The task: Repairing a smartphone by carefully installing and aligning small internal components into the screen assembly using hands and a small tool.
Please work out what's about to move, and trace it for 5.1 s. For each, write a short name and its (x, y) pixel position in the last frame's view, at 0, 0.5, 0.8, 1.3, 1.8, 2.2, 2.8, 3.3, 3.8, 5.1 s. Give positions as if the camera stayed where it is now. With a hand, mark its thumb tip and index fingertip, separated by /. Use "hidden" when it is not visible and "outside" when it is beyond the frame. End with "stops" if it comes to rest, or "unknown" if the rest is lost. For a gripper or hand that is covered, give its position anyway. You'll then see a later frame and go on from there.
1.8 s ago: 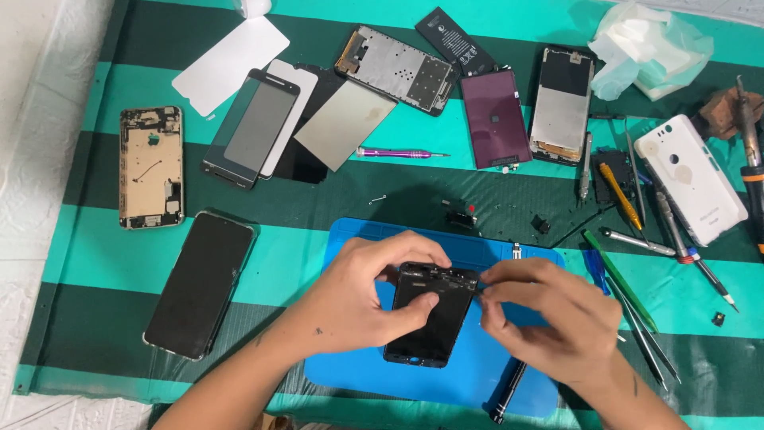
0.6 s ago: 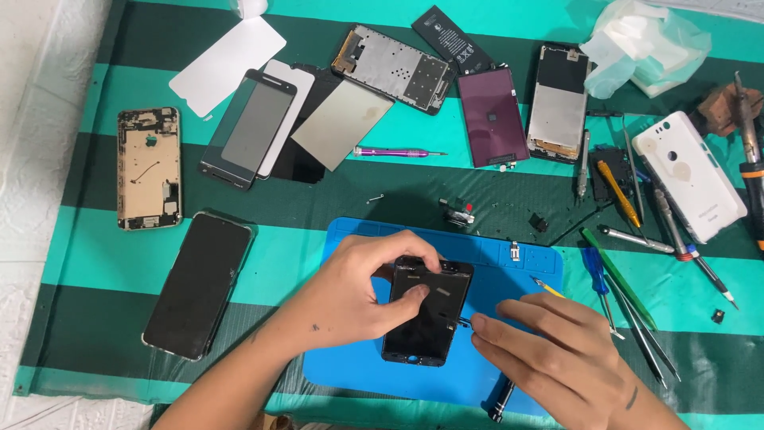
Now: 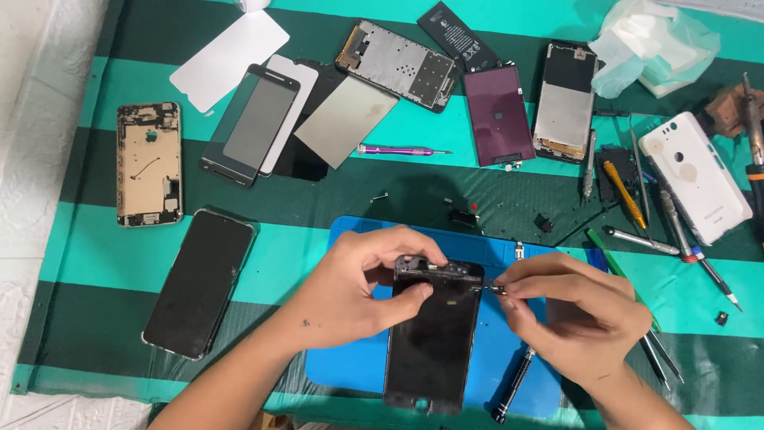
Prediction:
black phone screen assembly: (432, 334) (439, 334) (444, 334) (443, 327) (438, 330) (438, 333) (443, 349) (443, 343) (441, 336) (440, 330)
small black flex cable component: (493, 288) (472, 294) (464, 290) (454, 281) (454, 286) (451, 287) (451, 289) (452, 287) stops
left hand: (431, 291)/(444, 270) (439, 305)/(452, 274) (440, 304)/(459, 277) (431, 282)/(465, 272) (434, 280)/(468, 278) (431, 280)/(467, 279) (430, 275)/(464, 264) (432, 277)/(462, 279) (435, 280)/(466, 280) (433, 272)/(447, 281)
right hand: (502, 294)/(511, 295) (496, 303)/(504, 303) (488, 302)/(492, 296) (484, 301)/(487, 292) (476, 301)/(476, 293) (474, 300)/(476, 293) (475, 305)/(474, 297) (477, 302)/(475, 294) (473, 297)/(474, 287) (465, 301)/(470, 289)

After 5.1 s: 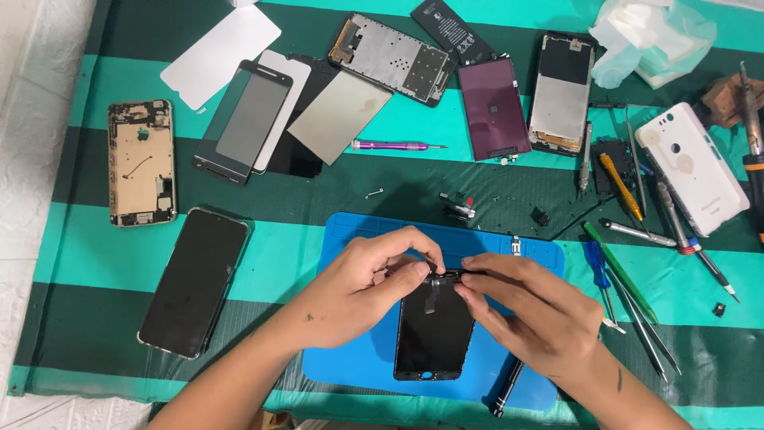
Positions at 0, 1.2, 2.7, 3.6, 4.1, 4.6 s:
left hand: (426, 267)/(441, 276) (438, 292)/(448, 277) (445, 313)/(454, 291) (447, 305)/(450, 291) (452, 303)/(451, 294) (451, 309)/(451, 300)
right hand: (459, 296)/(464, 283) (464, 299)/(465, 286) (460, 304)/(463, 291) (464, 306)/(464, 292) (459, 312)/(462, 294) (463, 318)/(465, 298)

